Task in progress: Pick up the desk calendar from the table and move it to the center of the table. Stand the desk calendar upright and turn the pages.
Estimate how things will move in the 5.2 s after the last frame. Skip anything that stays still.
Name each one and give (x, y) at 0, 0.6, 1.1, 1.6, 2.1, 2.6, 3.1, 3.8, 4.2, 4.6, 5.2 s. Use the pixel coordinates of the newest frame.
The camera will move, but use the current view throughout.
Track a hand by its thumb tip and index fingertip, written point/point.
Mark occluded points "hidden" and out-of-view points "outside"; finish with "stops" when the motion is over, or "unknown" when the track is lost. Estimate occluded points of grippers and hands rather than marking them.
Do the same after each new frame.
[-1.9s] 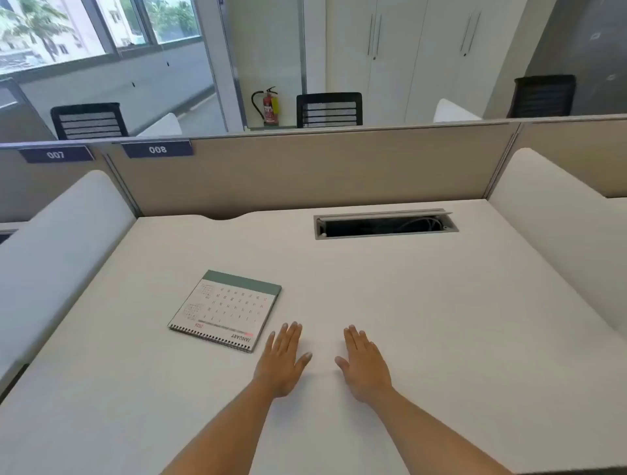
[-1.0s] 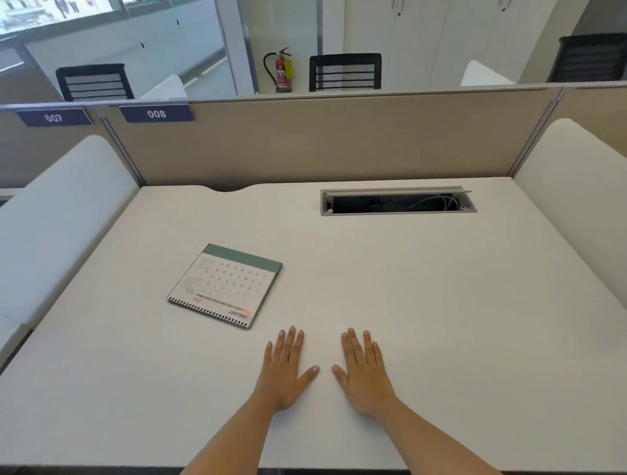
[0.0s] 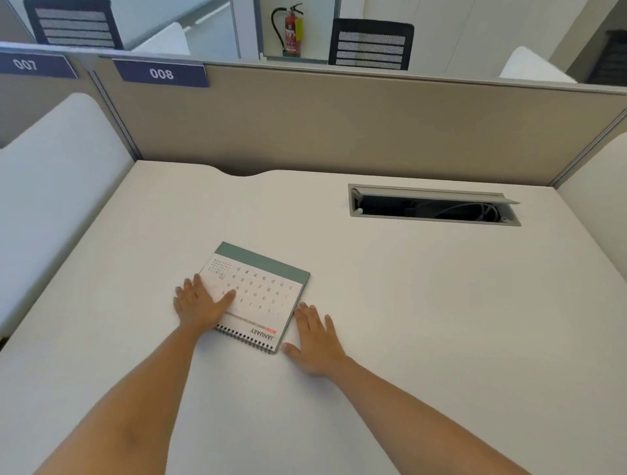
spiral-bound desk calendar: (254, 296) (281, 299) (319, 287) (325, 288) (319, 278) (306, 217) (296, 201) (296, 200) (295, 204) (290, 196) (297, 198)
left hand: (233, 291)/(194, 278) (252, 305)/(218, 306) (260, 275)/(256, 296) (266, 258)/(275, 273) (277, 264)/(280, 271) (267, 206)/(270, 212) (263, 185)/(265, 196) (280, 223)/(248, 203) (256, 217)/(249, 213) (240, 263)/(234, 254) (261, 286)/(250, 266)
right hand: (287, 340)/(300, 306) (304, 341)/(331, 310) (352, 294)/(362, 285) (371, 276)/(374, 274) (364, 274)/(365, 261) (346, 217)/(348, 208) (334, 194)/(341, 189) (319, 230)/(343, 207) (328, 209)/(325, 216) (369, 136)/(325, 144) (330, 227)/(355, 205)

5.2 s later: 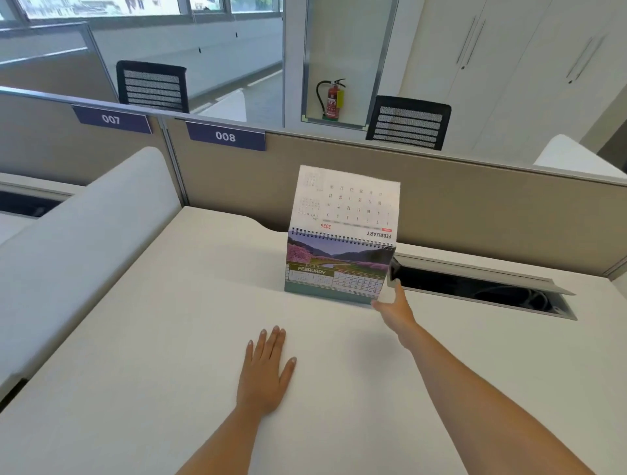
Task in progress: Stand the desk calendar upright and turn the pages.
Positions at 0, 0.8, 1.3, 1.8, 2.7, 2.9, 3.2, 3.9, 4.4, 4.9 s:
right hand: (371, 301)/(397, 279) (364, 309)/(382, 290) (369, 304)/(380, 300) (376, 297)/(383, 293) (409, 209)/(392, 207) (399, 217)/(392, 215) (380, 287)/(397, 268) (369, 308)/(377, 299) (372, 307)/(374, 318) (383, 311)/(382, 323)

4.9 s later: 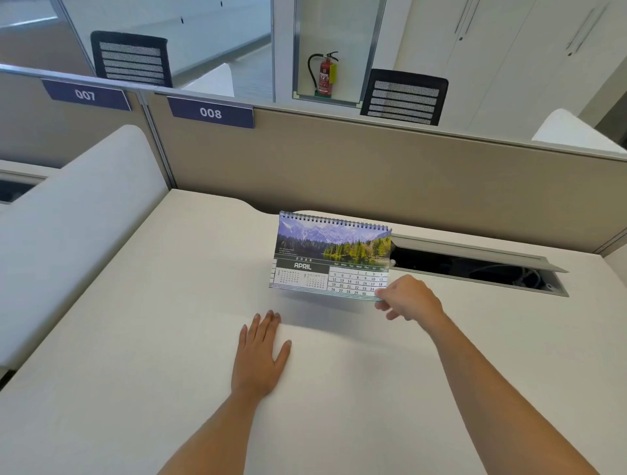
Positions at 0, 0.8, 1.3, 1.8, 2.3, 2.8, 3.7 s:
right hand: (379, 293)/(378, 305) (394, 165)/(376, 162) (373, 258)/(406, 244) (356, 282)/(368, 261) (366, 281)/(358, 276) (416, 206)/(363, 209) (351, 235)/(354, 215)

